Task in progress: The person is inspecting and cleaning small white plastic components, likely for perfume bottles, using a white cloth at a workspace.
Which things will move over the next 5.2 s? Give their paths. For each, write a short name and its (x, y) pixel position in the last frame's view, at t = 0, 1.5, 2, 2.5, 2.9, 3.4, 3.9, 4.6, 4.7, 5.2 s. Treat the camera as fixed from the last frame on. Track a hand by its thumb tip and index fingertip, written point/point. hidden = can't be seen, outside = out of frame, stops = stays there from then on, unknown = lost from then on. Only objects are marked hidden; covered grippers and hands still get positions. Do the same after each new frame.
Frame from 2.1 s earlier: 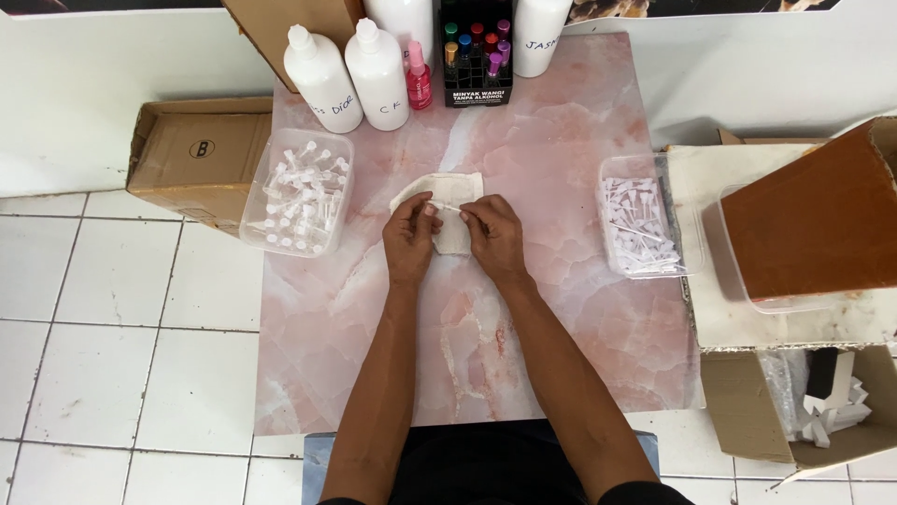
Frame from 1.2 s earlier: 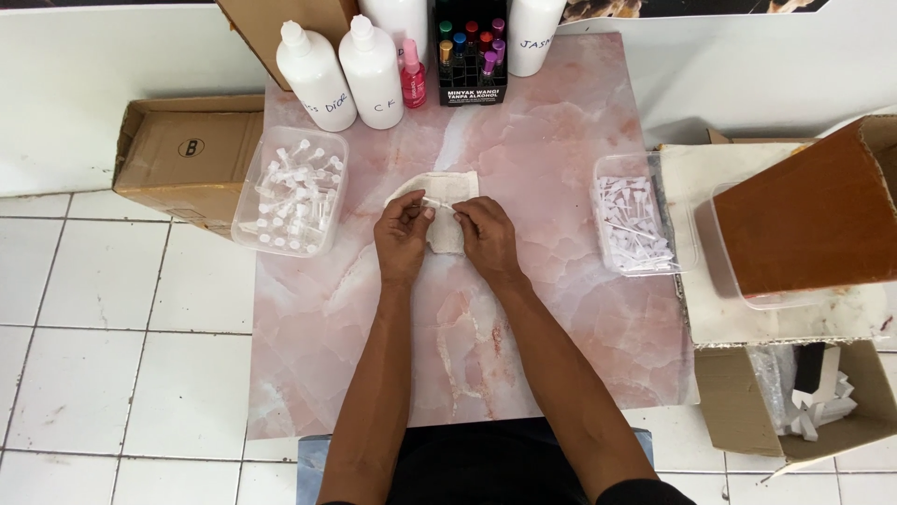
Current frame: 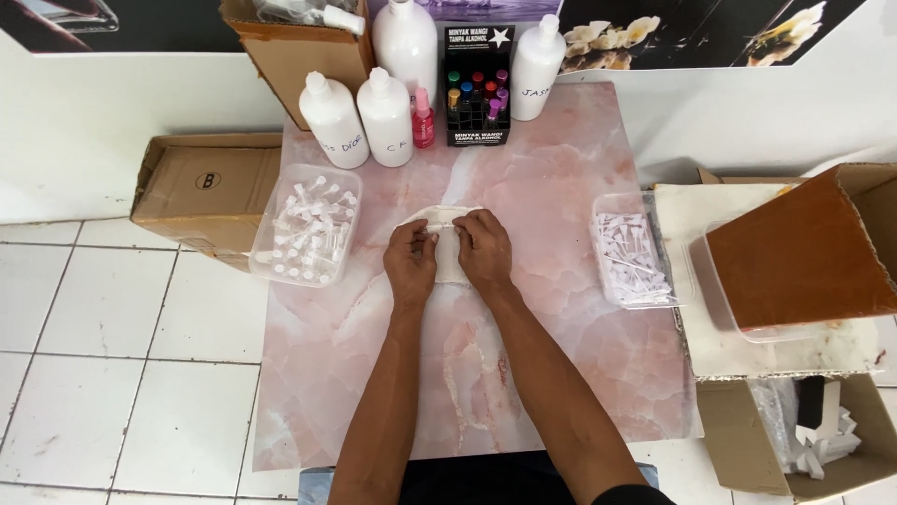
white cotton swab: (448, 226) (442, 224) (441, 221) (455, 231) (450, 233) (448, 238) stops
right hand: (460, 223)/(454, 224) (453, 223)/(450, 226) (455, 221)/(450, 220) (468, 236)/(466, 227) (462, 235)/(458, 234) (450, 239)/(449, 239) (460, 238)/(453, 238) (457, 241)/(453, 230) (453, 244)/(448, 237) (456, 241)/(449, 242)

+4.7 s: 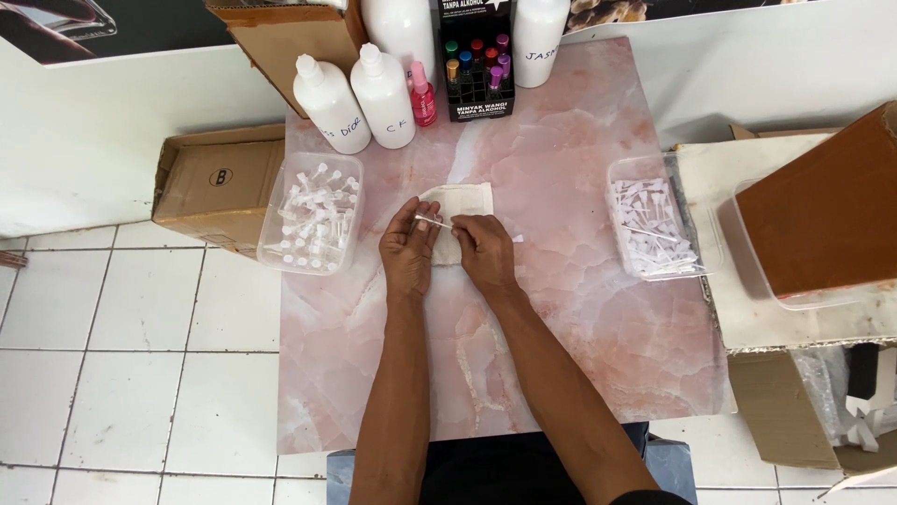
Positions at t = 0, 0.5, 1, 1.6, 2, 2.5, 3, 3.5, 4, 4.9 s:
white cotton swab: (439, 223) (444, 221) (443, 222) (441, 222) (447, 218) (439, 224) (441, 224) (442, 224) (443, 220) (457, 226)

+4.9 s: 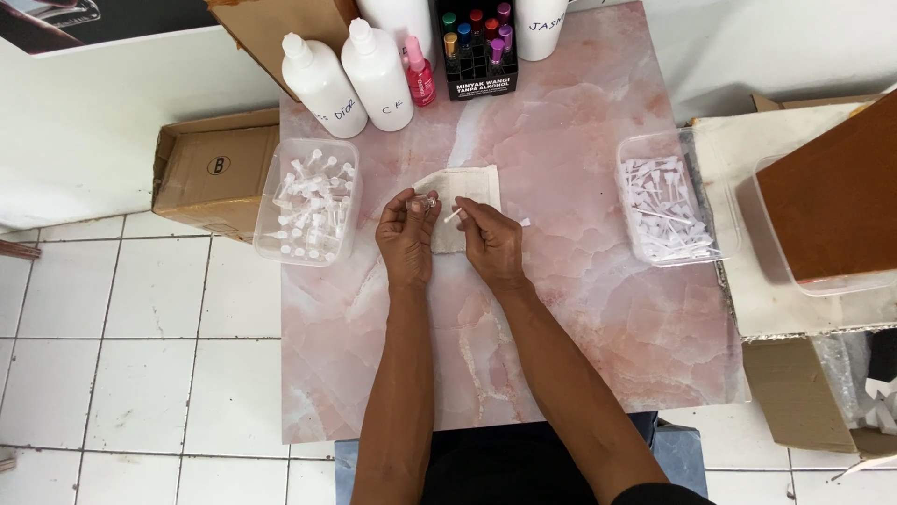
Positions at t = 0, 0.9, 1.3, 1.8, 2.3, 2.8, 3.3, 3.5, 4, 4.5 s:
left hand: (420, 199)/(413, 190) (437, 207)/(424, 192) (431, 205)/(416, 192) (436, 207)/(422, 193) (441, 209)/(431, 190) (432, 210)/(420, 189) stops
right hand: (463, 210)/(454, 198) (458, 212)/(448, 209) (463, 218)/(443, 202) (453, 216)/(450, 217) (466, 208)/(454, 211) (465, 207)/(455, 208) (453, 218)/(448, 215) (460, 215)/(454, 212) (452, 218)/(442, 215) (460, 213)/(449, 204)

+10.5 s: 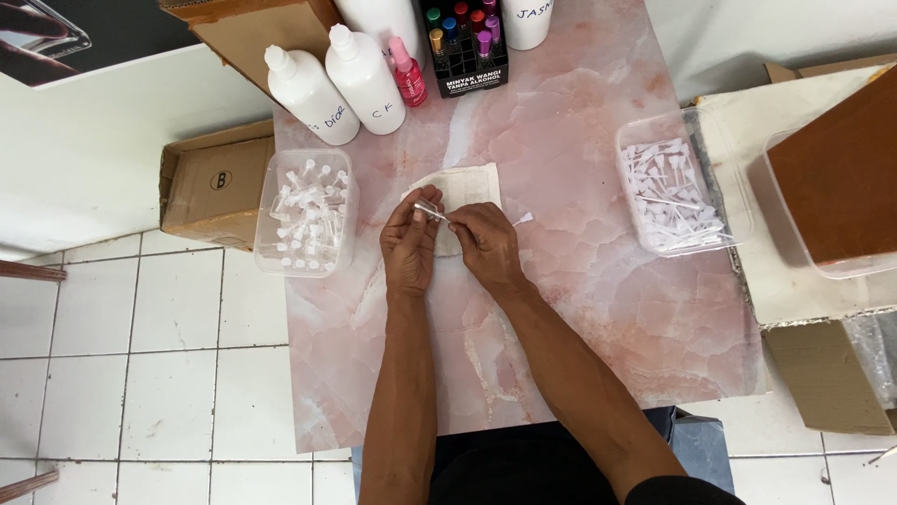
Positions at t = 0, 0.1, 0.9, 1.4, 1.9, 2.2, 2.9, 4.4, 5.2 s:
white cotton swab: (437, 215) (438, 215) (438, 219) (442, 211) (463, 199) (465, 198) (473, 197) (503, 192) (503, 192)
small clear vial: (423, 208) (424, 208) (422, 214) (424, 205) (456, 215) stops
white vial cap with stem: (524, 219) (524, 219) (524, 219) (524, 219) hidden hidden hidden (528, 221) (460, 207)
left hand: (426, 209)/(419, 190) (430, 212)/(419, 192) (427, 209)/(414, 201) (433, 208)/(415, 193) (465, 220)/(453, 204) (460, 218)/(451, 204) stops
right hand: (452, 218)/(444, 218) (453, 219)/(444, 220) (453, 218)/(445, 220) (454, 213)/(448, 213) (460, 198)/(463, 181) (467, 190)/(467, 186) (490, 187)/(493, 186) (543, 229)/(528, 214) (466, 202)/(457, 195)

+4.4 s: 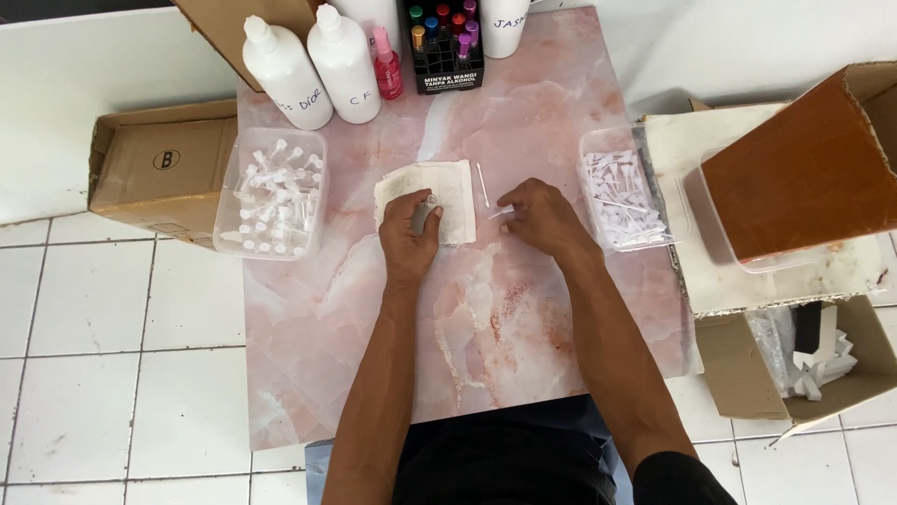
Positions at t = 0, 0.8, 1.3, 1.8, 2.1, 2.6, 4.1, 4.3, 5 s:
small clear vial: (430, 202) (428, 201) (409, 207) (386, 202) (389, 201) (399, 200) (421, 203) stops
white vial cap with stem: (503, 210) (444, 191) hidden hidden hidden (423, 201) (435, 201) (433, 202) (441, 201)
left hand: (436, 208)/(429, 193) (434, 208)/(427, 187) (416, 202)/(412, 188) (385, 200)/(377, 181) (389, 198)/(382, 186) (396, 199)/(393, 186) (413, 206)/(410, 196) stops
right hand: (514, 221)/(501, 207) (445, 190)/(438, 181) (409, 199)/(400, 194) (421, 213)/(418, 190) (419, 212)/(422, 185) (427, 203)/(425, 188) (435, 205)/(431, 187) stops

